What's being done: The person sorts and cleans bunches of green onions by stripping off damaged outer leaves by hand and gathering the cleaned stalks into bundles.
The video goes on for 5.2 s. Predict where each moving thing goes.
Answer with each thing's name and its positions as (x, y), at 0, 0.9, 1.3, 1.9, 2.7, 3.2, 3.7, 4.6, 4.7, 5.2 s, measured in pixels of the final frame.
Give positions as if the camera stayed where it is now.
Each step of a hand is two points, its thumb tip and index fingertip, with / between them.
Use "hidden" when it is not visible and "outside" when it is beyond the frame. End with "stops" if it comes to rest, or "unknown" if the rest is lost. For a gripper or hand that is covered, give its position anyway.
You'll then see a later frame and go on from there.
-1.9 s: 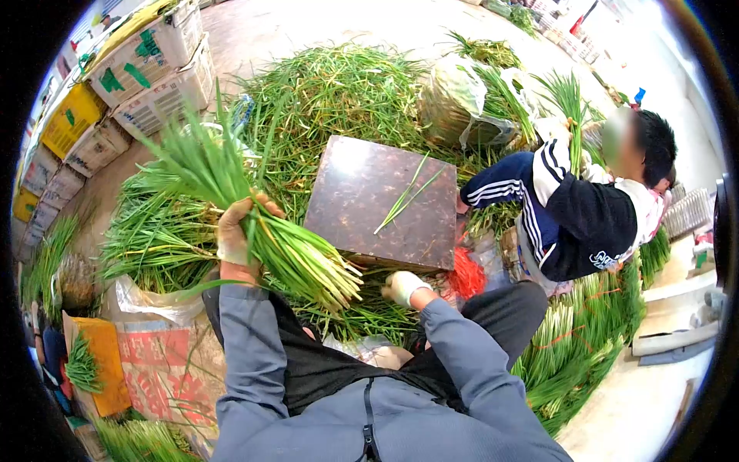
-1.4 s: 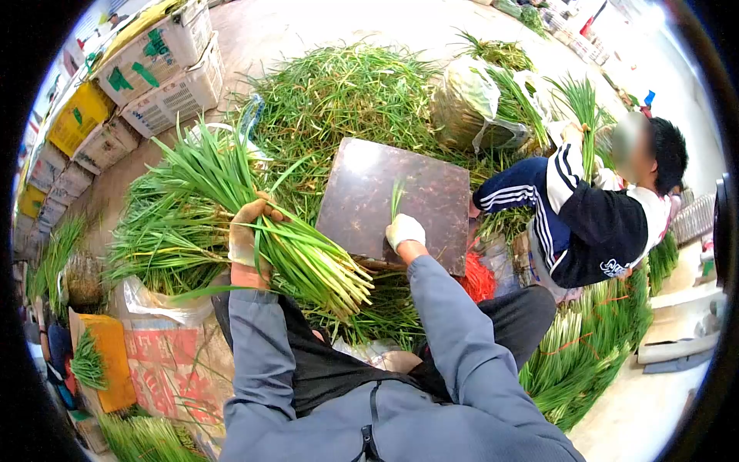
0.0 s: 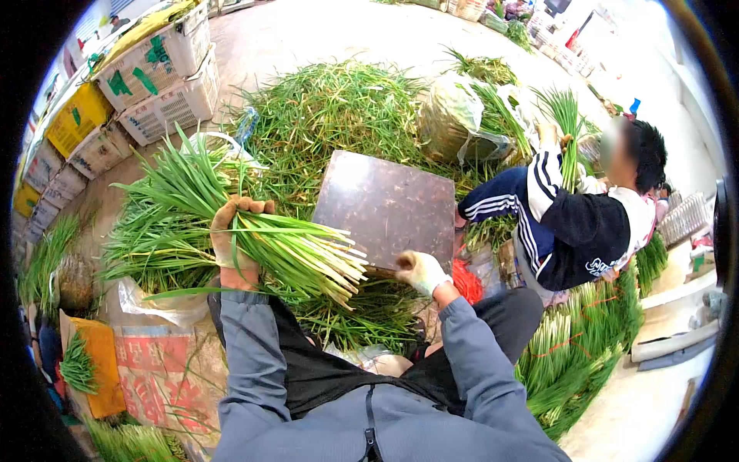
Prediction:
bunch of green onions: (248, 222) (269, 229) (276, 235) (257, 229) (269, 230) (271, 232) (261, 230) (347, 193) (370, 183) (400, 192)
left hand: (232, 203)/(240, 206) (258, 208)/(265, 206) (260, 211)/(267, 210) (239, 206)/(249, 208) (255, 205)/(264, 206) (260, 205)/(269, 203) (246, 202)/(255, 201) (356, 177)/(363, 182) (383, 167)/(387, 171) (355, 238)/(336, 237)
right hand: (395, 268)/(396, 256) (350, 261)/(344, 259) (389, 222)/(388, 220) (366, 271)/(363, 262) (364, 251)/(358, 243) (348, 279)/(343, 266) (378, 260)/(376, 251) (372, 265)/(396, 224) (391, 249)/(408, 216) (402, 243)/(422, 225)

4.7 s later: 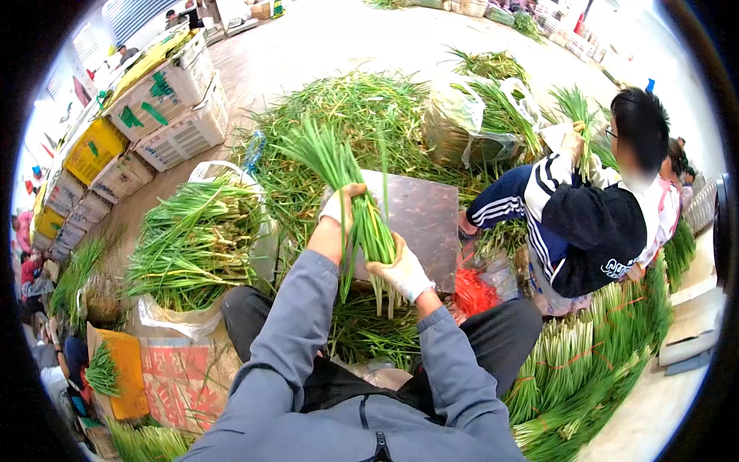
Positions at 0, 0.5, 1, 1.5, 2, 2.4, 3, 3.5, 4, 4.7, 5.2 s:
bunch of green onions: (352, 202) (392, 206) (388, 211) stops
bundle of cleaned green onions: hidden hidden (359, 257) (329, 256) (361, 249) (288, 232) (370, 242) (363, 245) (353, 247) (357, 240) (329, 242)
left hand: (362, 185)/(367, 189) (347, 255)/(330, 255) (370, 292)/(371, 288) (349, 282)/(349, 279) (367, 274)/(372, 275) (313, 257)/(318, 256) (373, 270)/(379, 277) (370, 271)/(370, 267) (357, 270)/(360, 270) (363, 273)/(366, 275) (343, 264)/(344, 266)
right hand: (368, 268)/(391, 232) (396, 258)/(417, 238) (364, 289)/(374, 276) (388, 275)/(399, 271) (369, 292)/(375, 290) (377, 272)/(389, 268) (379, 279)/(381, 271) (371, 319)/(372, 315) (371, 287)/(375, 295) (375, 273)/(376, 275) (414, 309)/(410, 303)

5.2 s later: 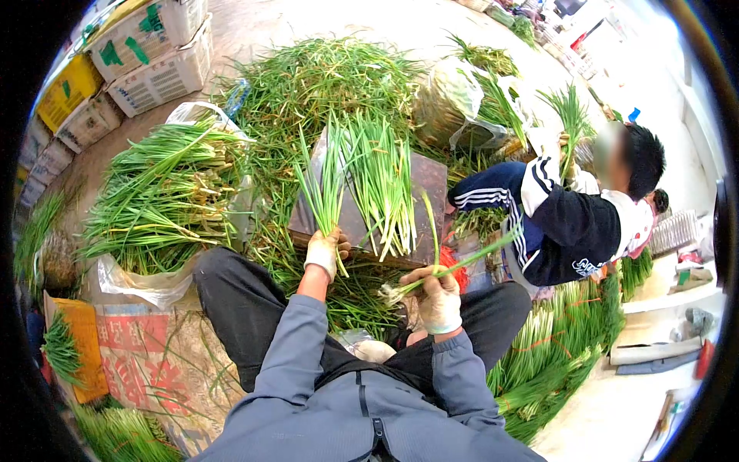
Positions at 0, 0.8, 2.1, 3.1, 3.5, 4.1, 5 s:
bundle of cleaned green onions: (324, 202) (341, 198) (313, 186) (333, 196) (330, 196) stops
left hand: (337, 227)/(338, 230) (337, 239)/(346, 234) (327, 223)/(327, 225) (344, 233)/(348, 234) (343, 232)/(347, 237) (346, 242)/(343, 240) (343, 234)/(341, 240)
right hand: (431, 278)/(427, 272) (345, 233)/(352, 222) (355, 248)/(364, 248) (377, 242)/(383, 239) (346, 248)/(350, 238) (363, 182)/(363, 178) (350, 248)/(352, 244)

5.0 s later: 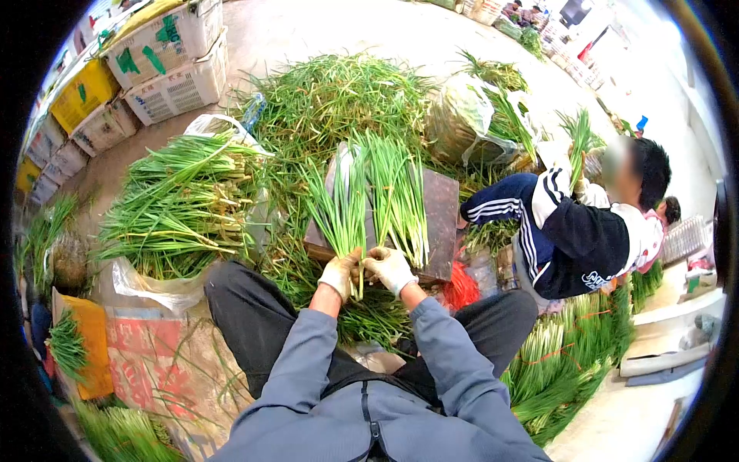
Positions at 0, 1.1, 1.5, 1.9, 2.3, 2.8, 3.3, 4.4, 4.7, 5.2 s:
bundle of cleaned green onions: (343, 214) (343, 215) (326, 208) (317, 203) (339, 211) (330, 208) (339, 206) (346, 215) (344, 214) (323, 209)
left hand: (358, 247)/(357, 253) (360, 258)/(361, 251) (353, 248)/(347, 243) (348, 236)/(343, 234) (360, 255)/(357, 250) (354, 242)/(350, 244) (364, 255)/(360, 250) (361, 263)/(358, 251) (364, 271)/(362, 260) (345, 247)/(342, 244)
right hand: (365, 260)/(366, 257) (358, 280)/(354, 282) (373, 278)/(375, 278) (395, 254)/(403, 255) (360, 276)/(368, 275) (395, 248)/(399, 247) (366, 269)/(371, 271) (420, 177)/(418, 172) (343, 199)/(356, 183) (442, 155)/(442, 156)

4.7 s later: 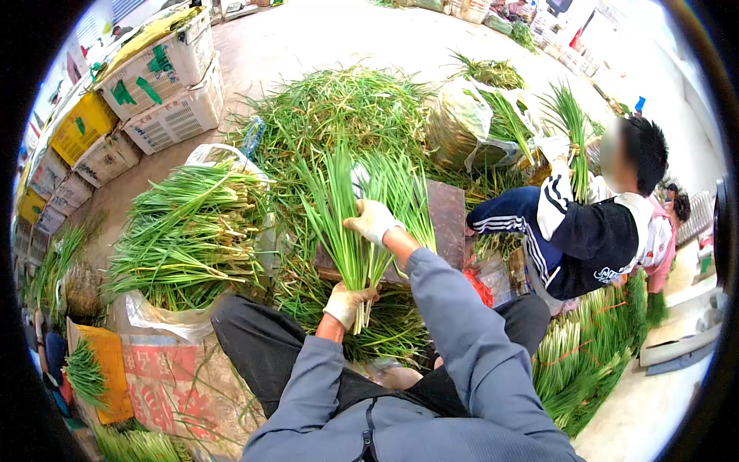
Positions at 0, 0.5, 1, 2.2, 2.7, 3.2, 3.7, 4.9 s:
bundle of cleaned green onions: (350, 237) (328, 233) (319, 235) (314, 236) (321, 231) (338, 238) (328, 230) (332, 238)
left hand: (374, 292)/(371, 280) (353, 270)/(350, 266) (350, 265)/(346, 264) (344, 273)/(347, 262) (344, 276)/(349, 258) (369, 275)/(364, 266) (362, 270)/(357, 261) (365, 273)/(359, 270)
right hand: (347, 222)/(360, 204) (442, 170)/(443, 171) (376, 267)/(385, 266) (369, 306)/(375, 297) (456, 205)/(453, 205) (393, 284)/(399, 283) (430, 265)/(443, 257) (406, 275)/(410, 277)

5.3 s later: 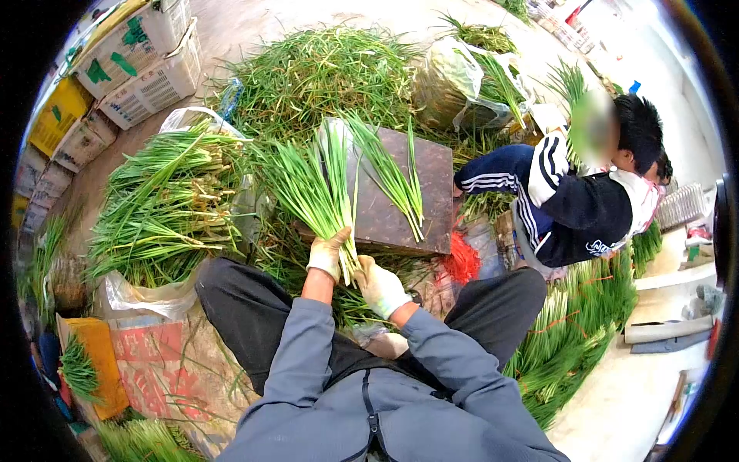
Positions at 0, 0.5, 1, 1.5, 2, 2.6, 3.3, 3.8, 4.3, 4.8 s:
bundle of cleaned green onions: (321, 199) (324, 198) (299, 191) (316, 195) (316, 195) (325, 196) (327, 196) (321, 197) (304, 206) (314, 200)
left hand: (347, 228)/(342, 222) (353, 236)/(347, 224) (337, 228)/(334, 219) (346, 234)/(342, 225) (345, 235)/(339, 225) (340, 227)/(350, 229) (354, 236)/(349, 227) (350, 234)/(345, 228) (340, 234)/(334, 225) (356, 244)/(346, 227)
right hand: (357, 271)/(362, 260) (355, 261)/(363, 266) (413, 253)/(415, 246) (402, 237)/(414, 234) (395, 242)/(405, 241) (355, 274)/(358, 275) (359, 250)/(364, 245) (354, 246)/(358, 245) (396, 268)/(401, 266) (358, 270)/(357, 272)

